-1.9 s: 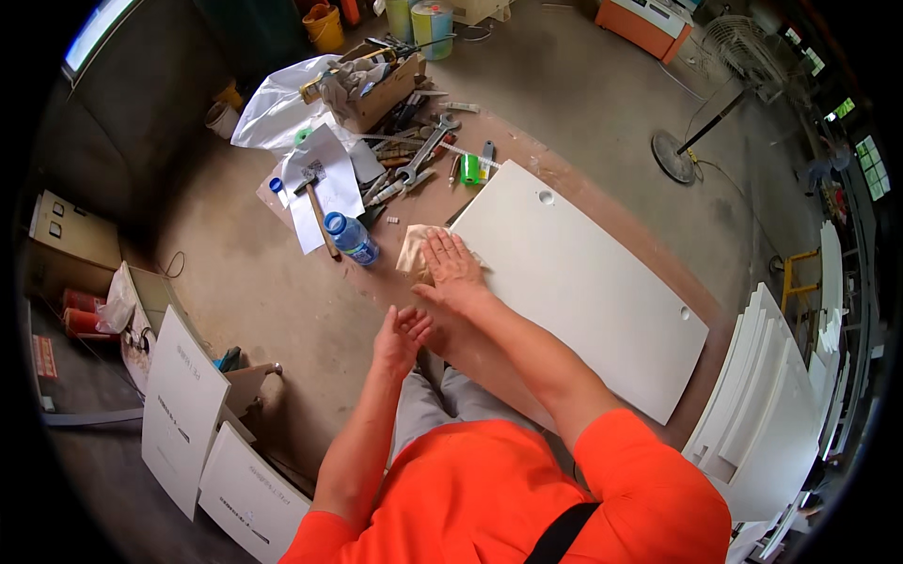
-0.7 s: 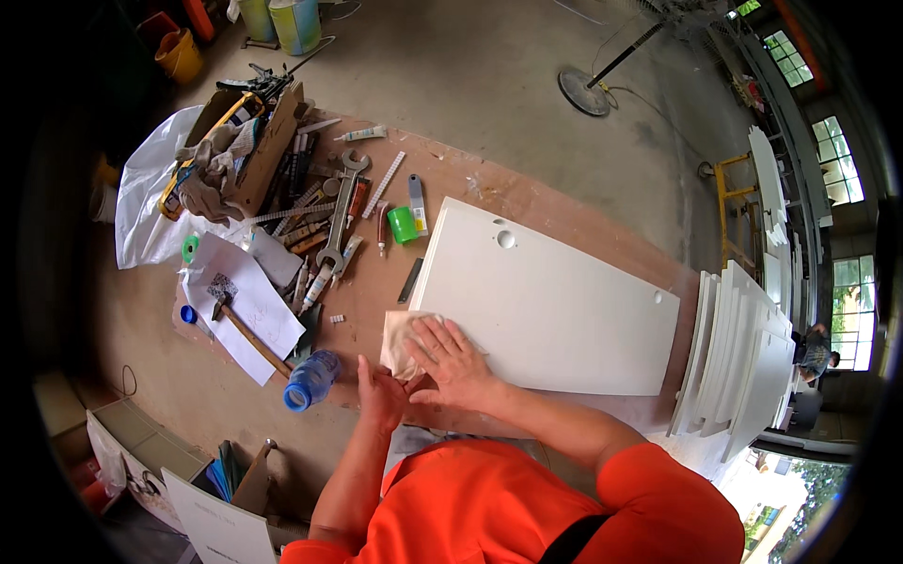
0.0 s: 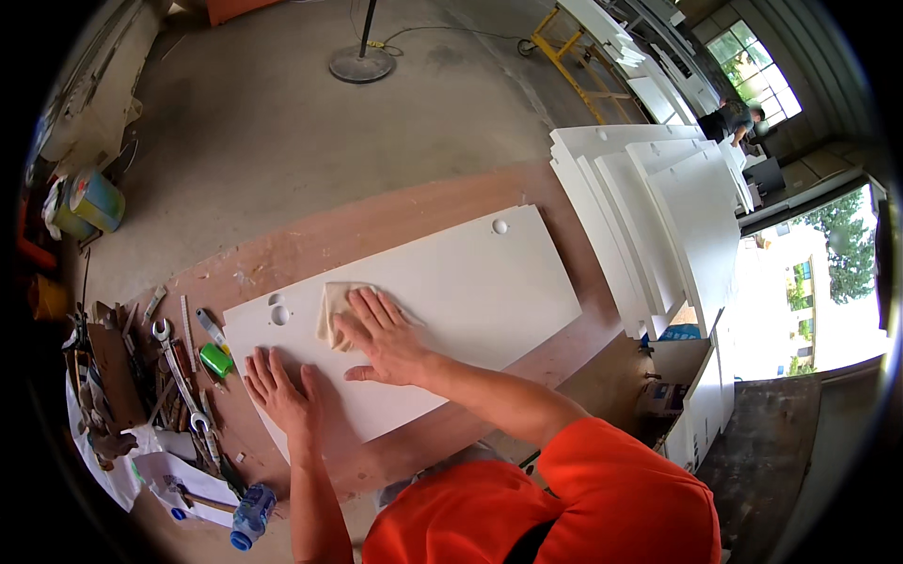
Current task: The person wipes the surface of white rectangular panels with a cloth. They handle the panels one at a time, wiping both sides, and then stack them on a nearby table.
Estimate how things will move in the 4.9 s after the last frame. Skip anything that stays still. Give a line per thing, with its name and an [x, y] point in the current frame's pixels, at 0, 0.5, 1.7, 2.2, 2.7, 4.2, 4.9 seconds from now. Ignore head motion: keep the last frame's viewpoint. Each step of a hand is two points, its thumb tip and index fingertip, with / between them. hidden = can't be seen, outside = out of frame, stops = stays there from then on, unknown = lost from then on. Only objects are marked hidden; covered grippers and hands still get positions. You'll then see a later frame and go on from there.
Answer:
beige wiping cloth: [343, 310] [485, 212] [568, 296] [558, 297] [575, 326] [238, 335] [555, 297]
white rectangular panel: [416, 317] [416, 317] [416, 317] [405, 327] [403, 334] [389, 337] [421, 325]
left hand: [302, 369]/[271, 352] [287, 371]/[256, 353] [282, 362]/[254, 343] [279, 442]/[257, 430] [250, 433]/[250, 429] [282, 486]/[316, 463] [299, 453]/[296, 451]
right hand: [358, 355]/[365, 293] [464, 244]/[500, 210] [512, 322]/[550, 306] [516, 320]/[545, 293] [560, 327]/[564, 327] [245, 379]/[235, 327] [515, 331]/[548, 299]

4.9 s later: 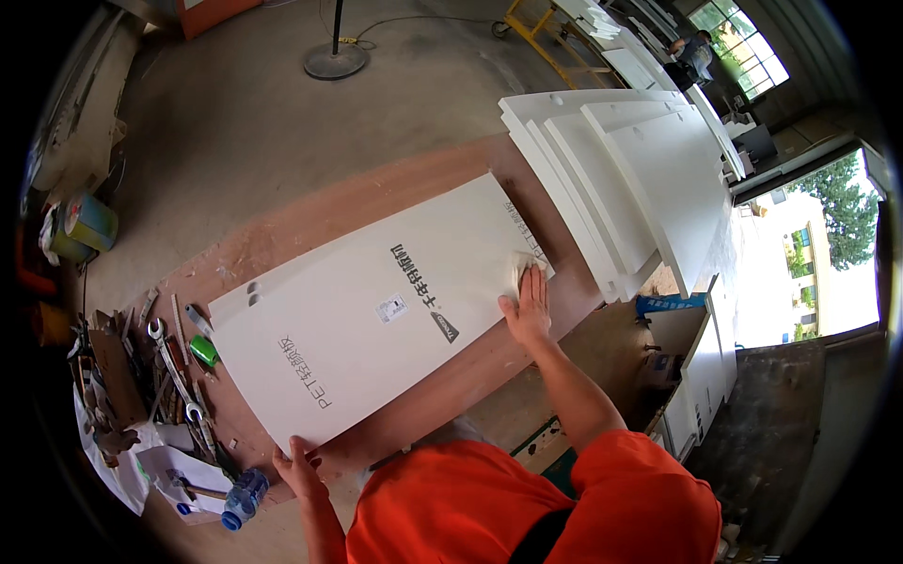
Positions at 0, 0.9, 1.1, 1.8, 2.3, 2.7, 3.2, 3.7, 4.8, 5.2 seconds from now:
beige wiping cloth: [525, 268] [543, 274] [543, 318] [639, 454] [667, 450] [683, 410] [700, 384] [707, 348] [704, 349] [737, 325]
white rectangular panel: [388, 303] [396, 301] [414, 321] [606, 402] [682, 393] [702, 355] [713, 339] [717, 339] [707, 337] [724, 330]
left hand: [288, 439]/[288, 438] [268, 432]/[267, 435] [267, 428]/[264, 431] [463, 368]/[445, 366] [619, 325]/[603, 337] [668, 279]/[657, 285] [692, 275]/[683, 277] [704, 279]/[700, 270] [702, 288]/[692, 276] [726, 313]/[721, 315]
right hand: [487, 305]/[518, 271] [527, 278]/[542, 279] [544, 307]/[544, 310] [650, 452]/[644, 446] [687, 445]/[686, 444] [699, 410]/[696, 412] [712, 387]/[709, 388] [710, 343]/[704, 347] [707, 348]/[704, 348] [737, 332]/[735, 324]

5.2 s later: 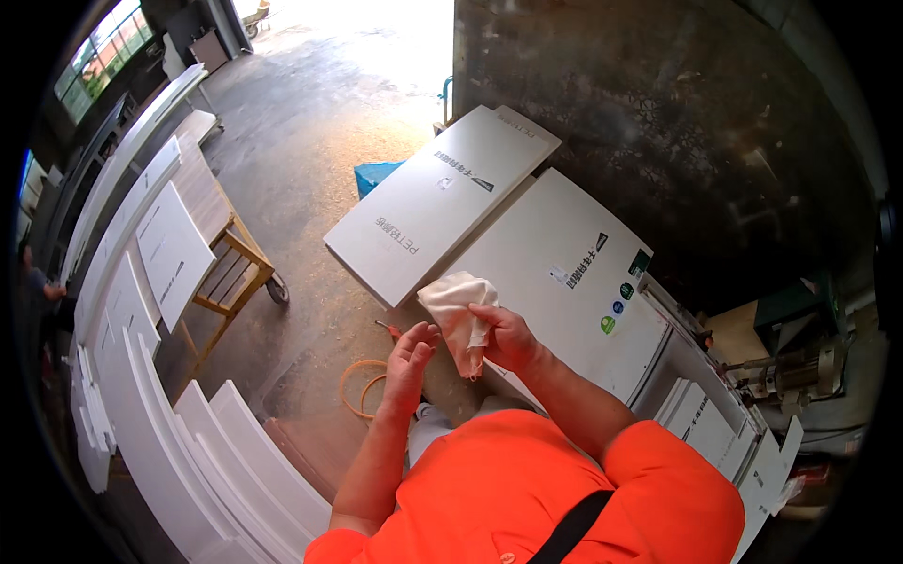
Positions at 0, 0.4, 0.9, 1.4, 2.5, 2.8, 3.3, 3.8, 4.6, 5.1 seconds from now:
beige wiping cloth: [457, 312] [444, 465] outside outside outside outside outside outside outside outside
left hand: [425, 337]/[426, 325] [428, 478]/[421, 463] outside outside outside outside outside outside outside outside
right hand: [477, 310]/[456, 325] [456, 448]/[438, 447] outside outside outside outside outside outside outside outside

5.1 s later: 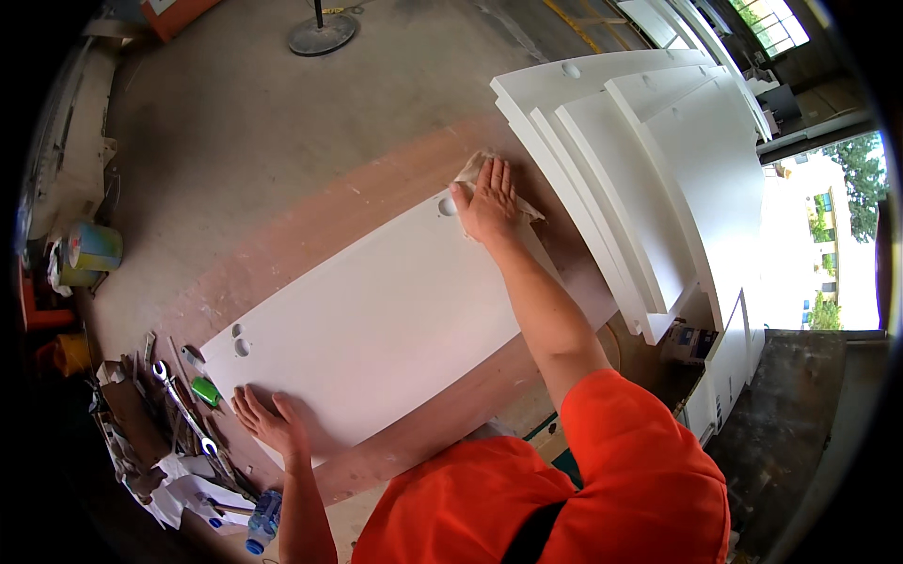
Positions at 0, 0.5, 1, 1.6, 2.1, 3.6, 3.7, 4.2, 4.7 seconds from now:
beige wiping cloth: [487, 183] [483, 170] [474, 167] [279, 327] [229, 354] [558, 242] [556, 263] [609, 332] [584, 231]
white rectangular panel: [381, 324] [381, 324] [381, 324] [381, 324] [381, 324] [378, 319] [377, 322] [375, 409] [315, 369]
left hand: [273, 395]/[244, 387] [275, 397]/[246, 388] [275, 397]/[245, 388] [277, 400]/[248, 391] [268, 416]/[235, 416] [296, 440]/[279, 442] [286, 441]/[276, 441] [205, 501]/[211, 483] [144, 473]/[160, 440]
right hand: [452, 195]/[488, 166] [468, 183]/[505, 159] [464, 190]/[499, 161] [293, 347]/[287, 294] [233, 395]/[211, 357] [545, 245]/[560, 246] [544, 259]/[557, 262] [627, 303]/[611, 296] [592, 194]/[578, 195]

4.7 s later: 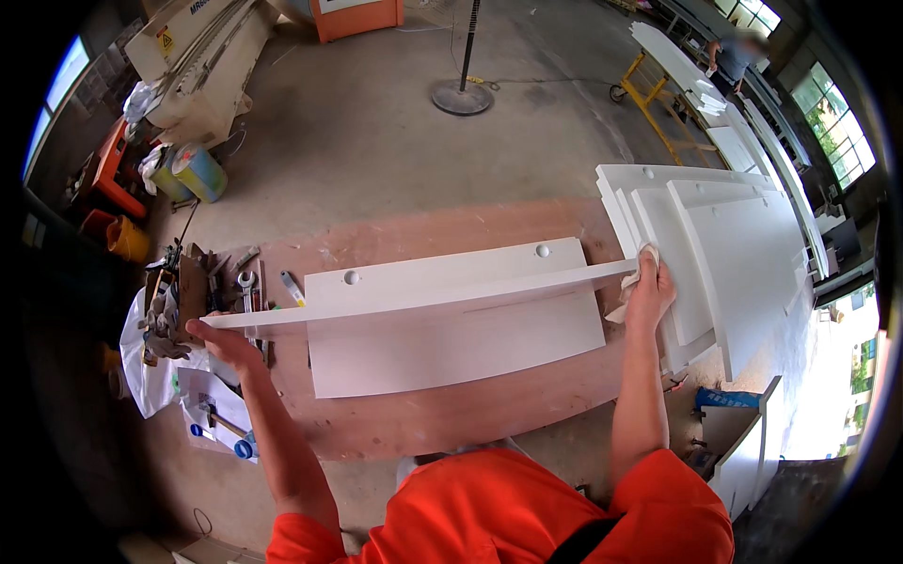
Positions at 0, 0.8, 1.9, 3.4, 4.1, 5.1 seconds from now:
beige wiping cloth: [636, 279] [489, 299] [410, 410] [592, 473] outside [748, 452]
white rectangular panel: [430, 300] [436, 358] [435, 348] [522, 416] [735, 472] [771, 415]
left hand: [190, 322]/[222, 313] [358, 418]/[316, 416] [319, 426]/[364, 402] [357, 386]/[361, 370] [781, 372]/[775, 363] [786, 379]/[785, 380]
right hand: [646, 252]/[637, 254] [476, 321]/[481, 289] [403, 436]/[389, 409] [600, 469]/[573, 480] [676, 562]/[667, 556] [753, 452]/[752, 448]

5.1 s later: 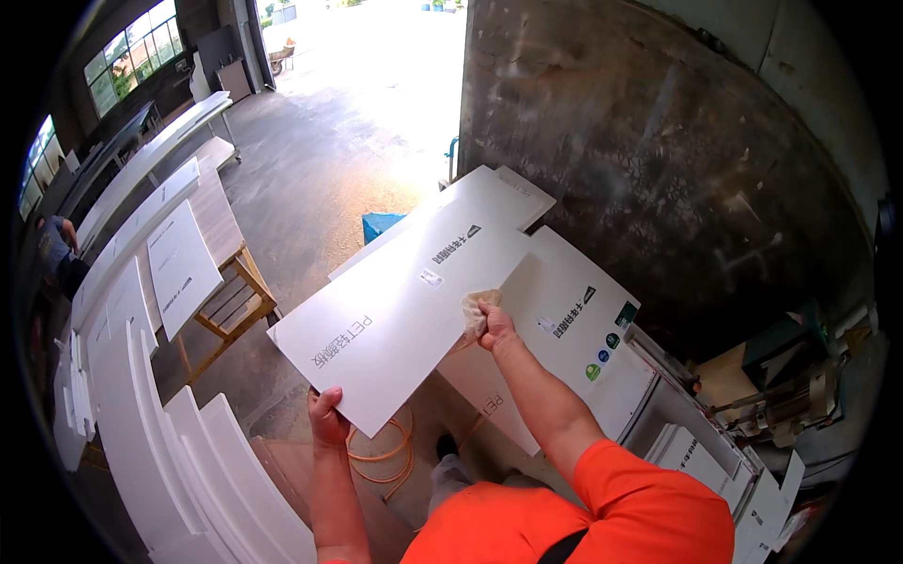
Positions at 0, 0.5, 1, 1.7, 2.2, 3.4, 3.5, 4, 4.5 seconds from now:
beige wiping cloth: [478, 312] [516, 389] [532, 460] outside hidden hidden hidden hidden hidden
white rectangular panel: [406, 303] [437, 249] [439, 247] [439, 247] [439, 247] hidden hidden hidden hidden
left hand: [336, 389]/[337, 362] [341, 317]/[327, 315] [475, 488]/[476, 473] outside unknown
right hand: [477, 298]/[468, 298] [514, 388]/[508, 387] [585, 431]/[534, 450] outside unknown

